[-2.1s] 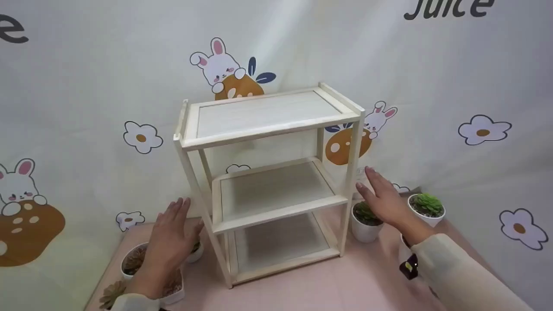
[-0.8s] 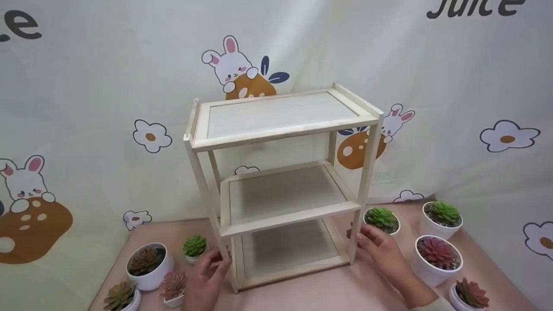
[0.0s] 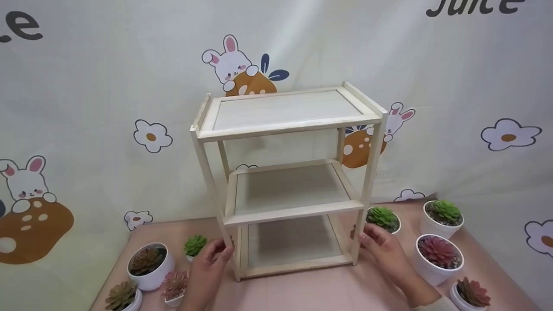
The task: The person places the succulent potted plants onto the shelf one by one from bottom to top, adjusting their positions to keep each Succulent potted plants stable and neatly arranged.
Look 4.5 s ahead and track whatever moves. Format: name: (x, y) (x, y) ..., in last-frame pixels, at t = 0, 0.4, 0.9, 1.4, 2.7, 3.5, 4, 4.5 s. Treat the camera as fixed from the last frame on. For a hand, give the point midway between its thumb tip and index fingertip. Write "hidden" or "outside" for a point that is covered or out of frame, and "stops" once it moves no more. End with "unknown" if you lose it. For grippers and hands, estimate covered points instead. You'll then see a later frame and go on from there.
right hand: (353, 233) (355, 232) (356, 229) (357, 227) (369, 229) (445, 245) (481, 249) (471, 273)

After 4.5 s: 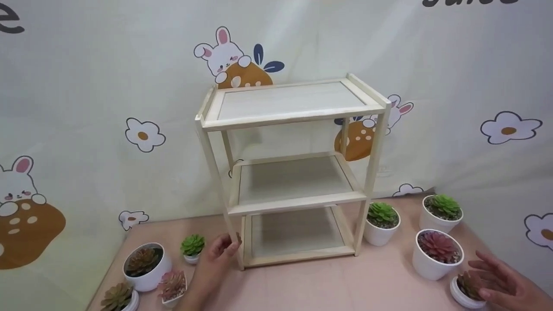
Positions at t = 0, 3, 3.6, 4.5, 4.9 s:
reddish-brown succulent in small round white pot: (468, 290) hidden (410, 266) (356, 241) (331, 237)

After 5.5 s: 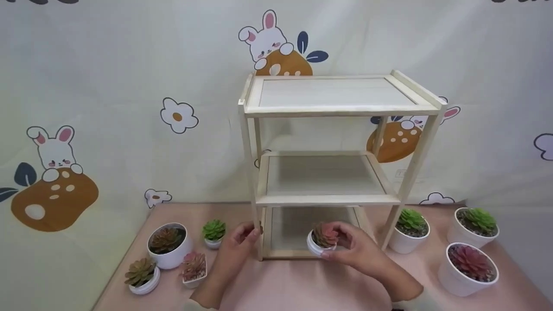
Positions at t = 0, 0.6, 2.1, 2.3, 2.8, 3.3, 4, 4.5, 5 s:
reddish-brown succulent in small round white pot: (323, 239) (301, 242) (280, 244) (281, 244) (281, 239) stops
right hand: (320, 245) (297, 247) (277, 249) (279, 248) (278, 244) (281, 242) (286, 244) (288, 247) (305, 247)

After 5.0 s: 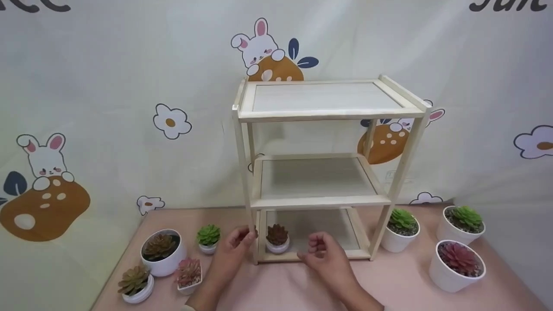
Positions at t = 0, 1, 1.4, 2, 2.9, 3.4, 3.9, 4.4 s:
right hand: (300, 249) (381, 245) (417, 242) (450, 244) (462, 251) (457, 260) (454, 271) (453, 271)

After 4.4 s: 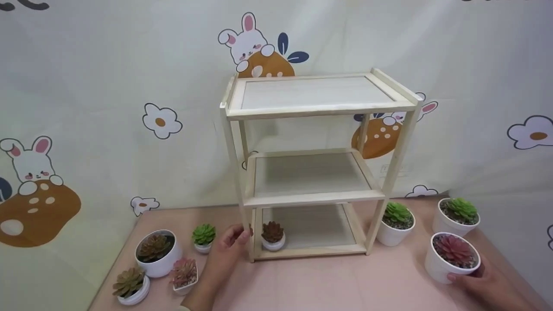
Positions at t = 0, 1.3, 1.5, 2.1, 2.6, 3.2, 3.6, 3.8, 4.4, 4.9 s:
red-purple succulent in large white pot: (452, 257) (449, 256) (447, 255) (440, 255) (427, 257) (415, 258) (405, 258) (396, 257) (373, 255) (349, 249)
right hand: (449, 263) (448, 263) (445, 260) (437, 258) (426, 260) (417, 259) (407, 258) (398, 257) (377, 254) (355, 251)

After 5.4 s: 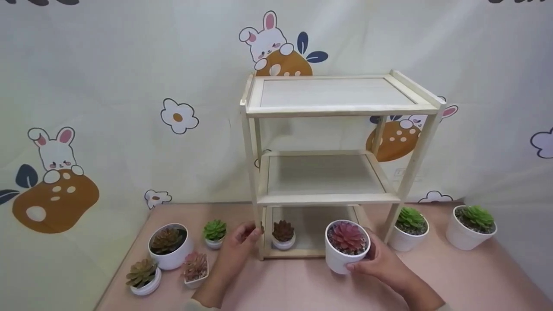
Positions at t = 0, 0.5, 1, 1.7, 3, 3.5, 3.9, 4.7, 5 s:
red-purple succulent in large white pot: (347, 245) (340, 240) (336, 240) (333, 236) (328, 228) (322, 225) stops
right hand: (346, 249) (339, 243) (334, 243) (332, 239) (330, 236) (329, 237) (328, 238) (330, 240) (339, 239)

